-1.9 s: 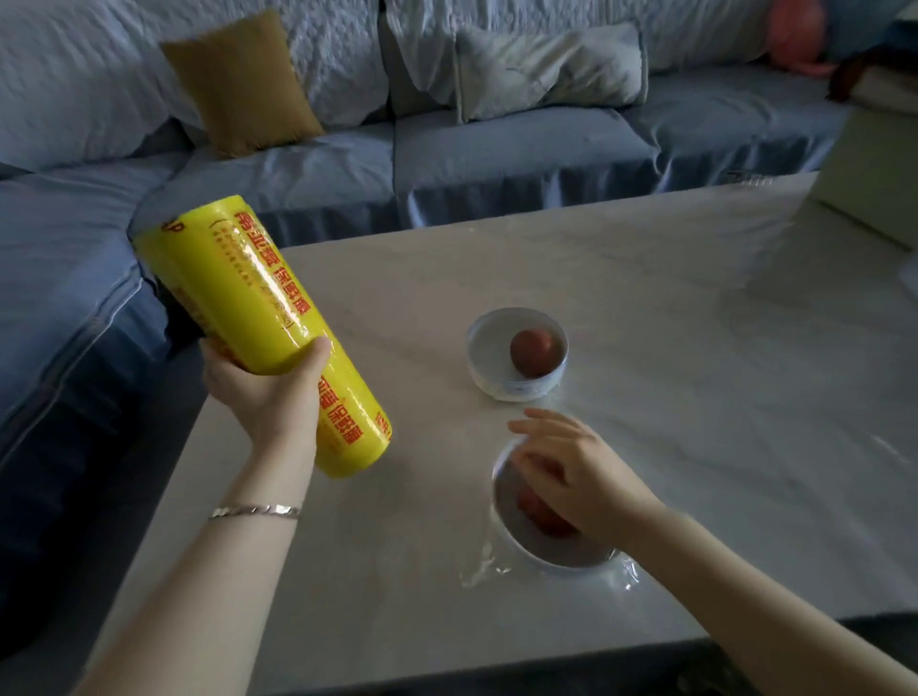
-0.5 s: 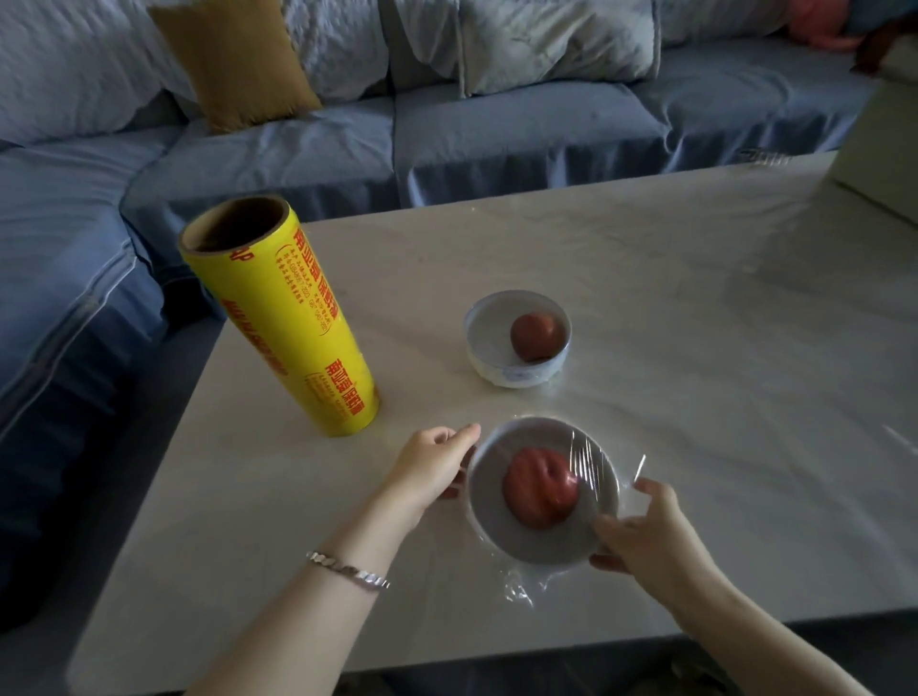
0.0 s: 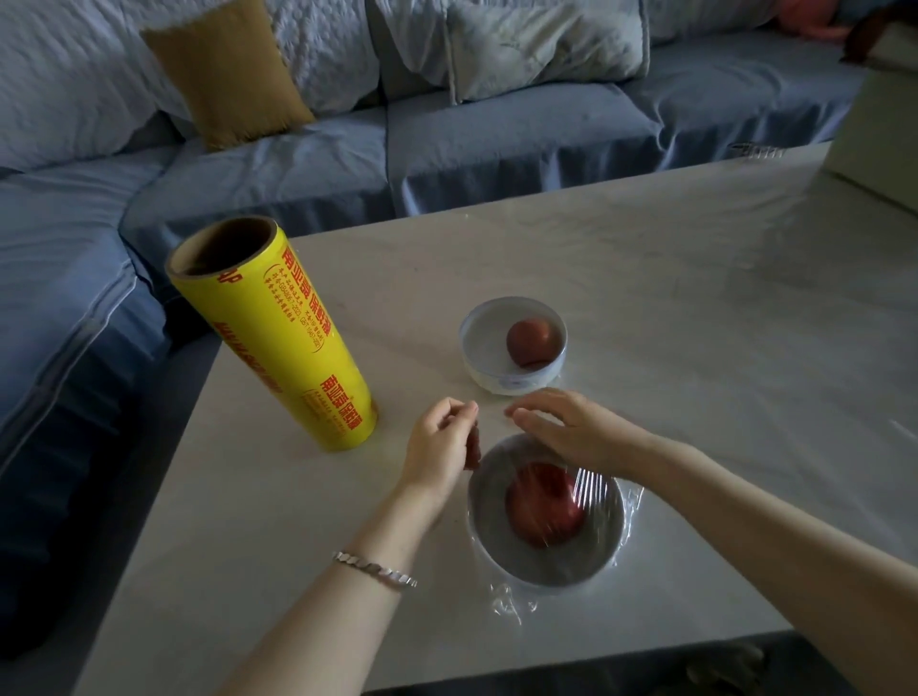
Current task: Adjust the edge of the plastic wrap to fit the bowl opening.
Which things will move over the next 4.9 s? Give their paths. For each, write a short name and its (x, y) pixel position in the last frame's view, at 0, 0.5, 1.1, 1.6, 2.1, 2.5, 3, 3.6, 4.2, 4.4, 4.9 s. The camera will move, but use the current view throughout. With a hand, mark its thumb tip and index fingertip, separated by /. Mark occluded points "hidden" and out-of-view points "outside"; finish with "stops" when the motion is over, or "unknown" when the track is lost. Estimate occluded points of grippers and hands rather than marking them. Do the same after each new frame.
blue-and-white bowl with red fruit: (546, 509) (546, 509) (546, 509) (546, 509) (546, 509) (546, 509) (550, 520) (548, 518) (558, 512) (557, 514) (544, 485)
clear plastic wrap sheet: (548, 512) (549, 512) (548, 511) (545, 503) (546, 508) (545, 508) (550, 520) (549, 520) (565, 509) (566, 511) (553, 480)
left hand: (470, 404)/(471, 428) (470, 408)/(468, 432) (485, 426)/(440, 453) (453, 419)/(435, 454) (475, 411)/(471, 443) (453, 398)/(449, 445) (439, 417)/(439, 457) (441, 461)/(438, 435) (593, 590)/(536, 420) (594, 597)/(536, 424) (627, 528)/(501, 440)
right hand: (511, 413)/(504, 420) (508, 408)/(559, 420) (525, 415)/(586, 405) (533, 404)/(583, 412) (536, 405)/(585, 417) (525, 394)/(569, 413) (529, 393)/(570, 414) (533, 421)/(572, 452) (576, 390)/(598, 421) (594, 386)/(616, 415) (607, 420)/(590, 472)

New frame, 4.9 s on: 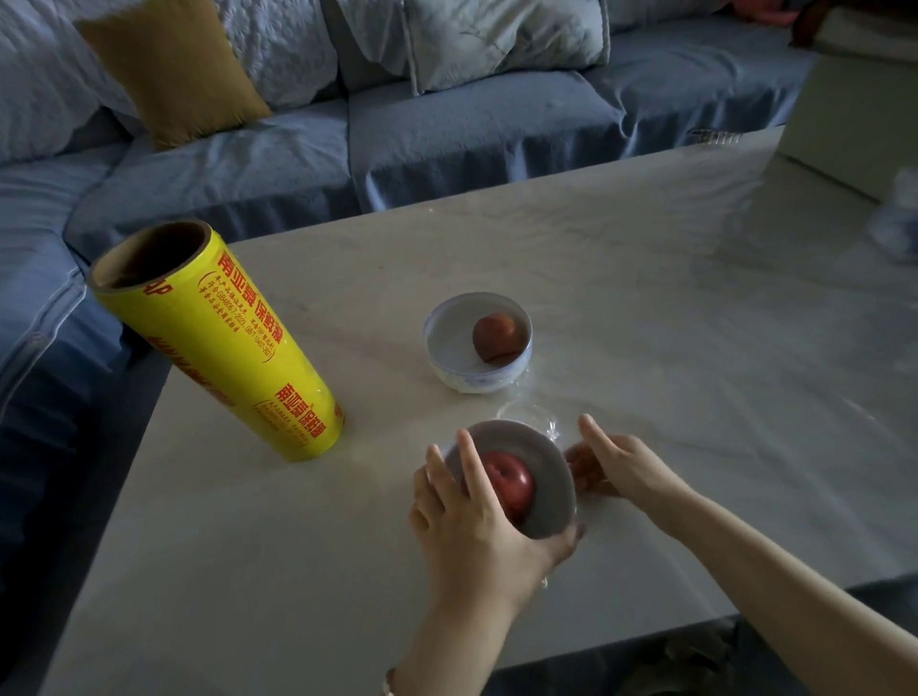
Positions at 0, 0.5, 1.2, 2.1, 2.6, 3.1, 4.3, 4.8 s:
blue-and-white bowl with red fruit: (512, 484) (507, 490) (508, 491) (500, 477) (486, 475) (489, 478) (488, 480) (463, 473)
clear plastic wrap sheet: (521, 478) (512, 491) (513, 492) (509, 475) (494, 475) (496, 477) (496, 476) (471, 470)
left hand: (592, 524)/(467, 441) (543, 566)/(494, 401) (545, 563)/(504, 409) (558, 535)/(470, 402) (542, 538)/(456, 404) (540, 544)/(483, 394) (535, 544)/(481, 400) (537, 492)/(421, 424)
right hand: (573, 414)/(558, 466) (548, 419)/(545, 440) (521, 418)/(561, 444) (552, 404)/(545, 453) (517, 423)/(520, 447) (550, 406)/(546, 427) (564, 399)/(570, 432) (518, 435)/(515, 465)

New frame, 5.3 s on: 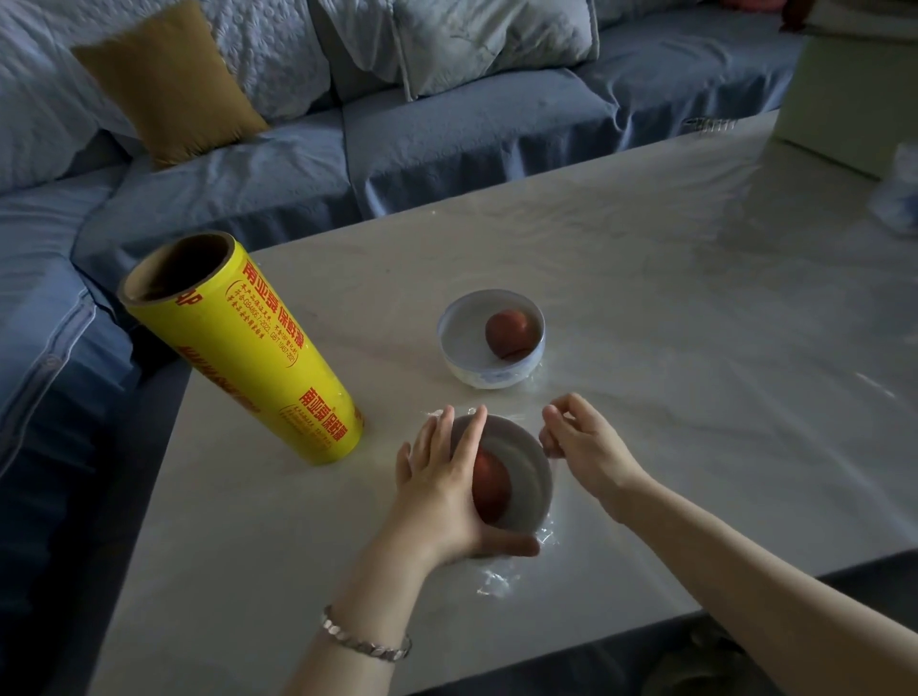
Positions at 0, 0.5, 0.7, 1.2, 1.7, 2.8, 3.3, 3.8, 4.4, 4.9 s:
blue-and-white bowl with red fruit: (491, 479) (494, 482) (494, 480) (491, 487) (495, 482) (490, 493) (544, 533) (550, 580) (579, 597) (569, 595)
clear plastic wrap sheet: (498, 481) (501, 482) (501, 481) (500, 486) (506, 481) (497, 492) (552, 523) (556, 578) (573, 592) (572, 597)
left hand: (536, 544)/(477, 396) (538, 544)/(475, 400) (548, 531)/(465, 400) (543, 542)/(445, 416) (554, 538)/(470, 402) (409, 455)/(434, 483) (457, 414)/(498, 450) (524, 486)/(523, 475) (580, 566)/(555, 470) (552, 549)/(548, 477)
right hand: (545, 406)/(546, 425) (583, 400)/(587, 414) (567, 411)/(572, 424) (547, 447)/(544, 492) (594, 416)/(582, 438) (544, 472)/(528, 479) (628, 506)/(588, 456) (571, 467)/(559, 473) (539, 421)/(570, 438) (618, 403)/(623, 407)

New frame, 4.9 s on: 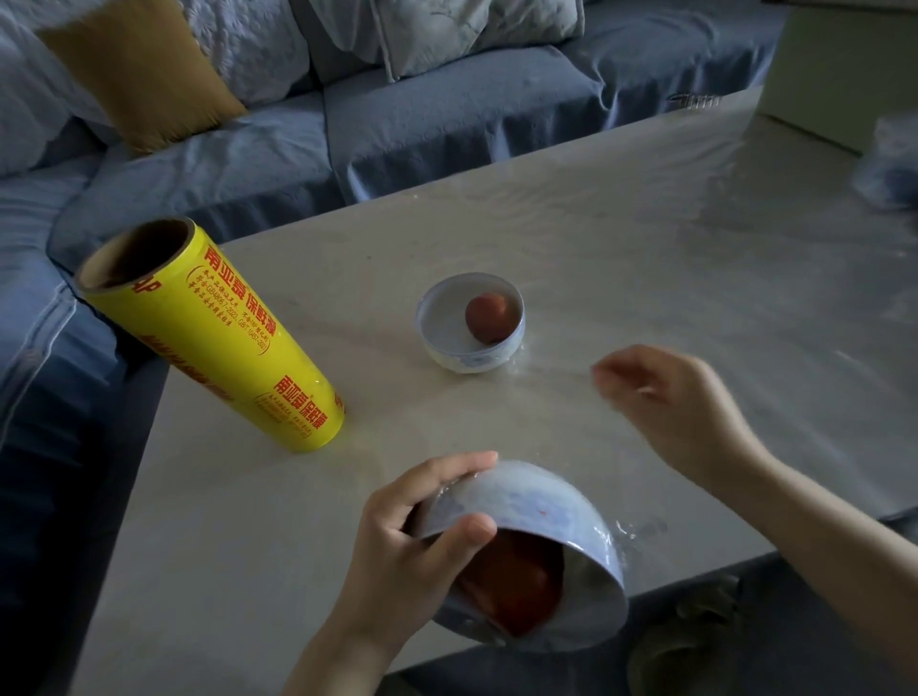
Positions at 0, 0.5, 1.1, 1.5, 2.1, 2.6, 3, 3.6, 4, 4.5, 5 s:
blue-and-white bowl with red fruit: (522, 555) (524, 546) (522, 570) (519, 532) (533, 558) (538, 551) (525, 551) (510, 533) (510, 528) (500, 503) (530, 528)
clear plastic wrap sheet: (525, 557) (526, 549) (524, 568) (522, 531) (537, 552) (538, 552) (526, 552) (512, 537) (509, 530) (500, 506) (531, 531)
left hand: (504, 512)/(508, 446) (506, 518)/(495, 462) (526, 487)/(531, 453) (481, 444)/(488, 433) (502, 478)/(503, 444) (512, 504)/(508, 445) (495, 496)/(495, 437) (479, 490)/(486, 444) (487, 476)/(474, 433) (405, 444)/(437, 427) (467, 432)/(503, 425)
right hand: (587, 378)/(589, 381) (551, 542)/(492, 458) (534, 524)/(540, 505) (537, 409)/(531, 445) (555, 401)/(549, 420) (515, 440)/(546, 467) (529, 454)/(539, 463) (524, 546)/(494, 443) (559, 474)/(494, 435) (560, 491)/(504, 459) (563, 481)/(522, 440)

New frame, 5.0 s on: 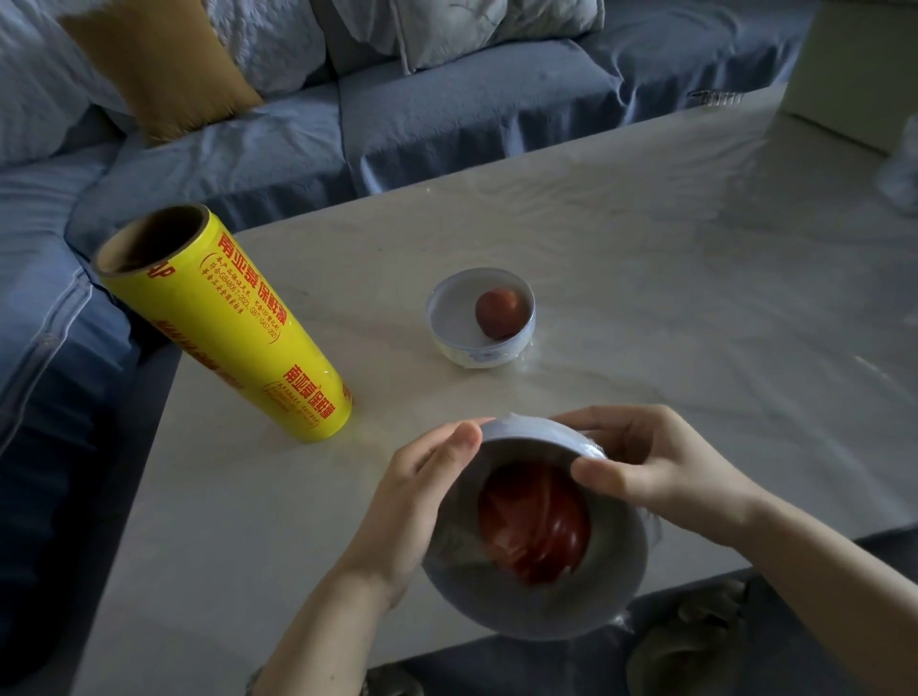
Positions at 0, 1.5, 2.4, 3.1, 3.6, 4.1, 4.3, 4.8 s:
blue-and-white bowl with red fruit: (536, 528) (522, 574) (501, 563) (524, 557) (515, 554) (505, 543) (507, 535) (519, 554)
clear plastic wrap sheet: (538, 531) (527, 574) (506, 564) (527, 558) (518, 556) (506, 546) (508, 538) (521, 557)
left hand: (476, 428)/(512, 423) (475, 470)/(491, 462) (505, 507)/(489, 464) (474, 491)/(484, 469) (461, 478)/(477, 455) (444, 474)/(461, 457) (431, 459)/(462, 448) (451, 474)/(477, 457)
right hand: (572, 482)/(531, 439) (570, 504)/(570, 476) (532, 469)/(562, 499) (519, 438)/(525, 458) (535, 459)/(502, 458) (563, 449)/(513, 479) (533, 446)/(479, 428) (508, 422)/(484, 453)

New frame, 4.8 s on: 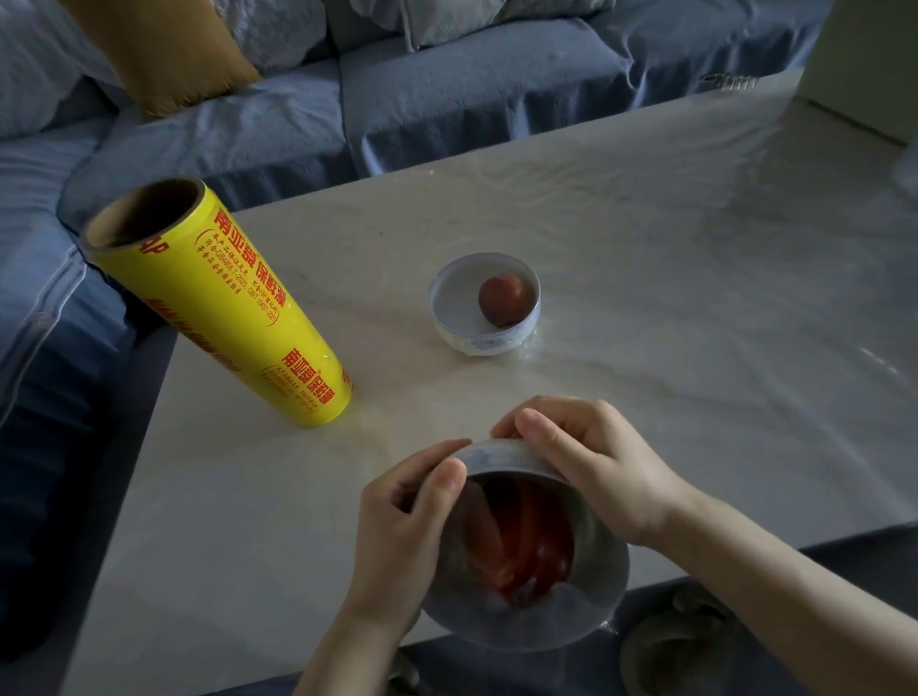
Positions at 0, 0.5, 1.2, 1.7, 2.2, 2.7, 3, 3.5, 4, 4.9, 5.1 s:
blue-and-white bowl with red fruit: (524, 545) (513, 540) (527, 522) (541, 612) (537, 554) (544, 546) (547, 532) (541, 515) (539, 529) (528, 577) (533, 583)
clear plastic wrap sheet: (525, 548) (514, 543) (531, 522) (547, 613) (540, 552) (546, 544) (546, 533) (544, 517) (539, 531) (530, 577) (535, 583)
left hand: (455, 463)/(481, 446) (452, 444)/(468, 472) (477, 415)/(504, 436) (536, 538)/(527, 507) (495, 461)/(507, 449) (491, 453)/(507, 441) (499, 448)/(507, 426) (489, 441)/(495, 414) (527, 468)/(507, 423) (545, 520)/(530, 467) (556, 525)/(542, 472)
right hand: (515, 411)/(489, 442) (528, 437)/(514, 464) (579, 467)/(543, 424) (618, 326)/(639, 356) (546, 422)/(566, 458) (539, 380)/(566, 395) (514, 389)/(544, 406) (572, 404)/(572, 400) (544, 410)/(522, 452) (530, 467)/(534, 485) (534, 463)/(540, 473)

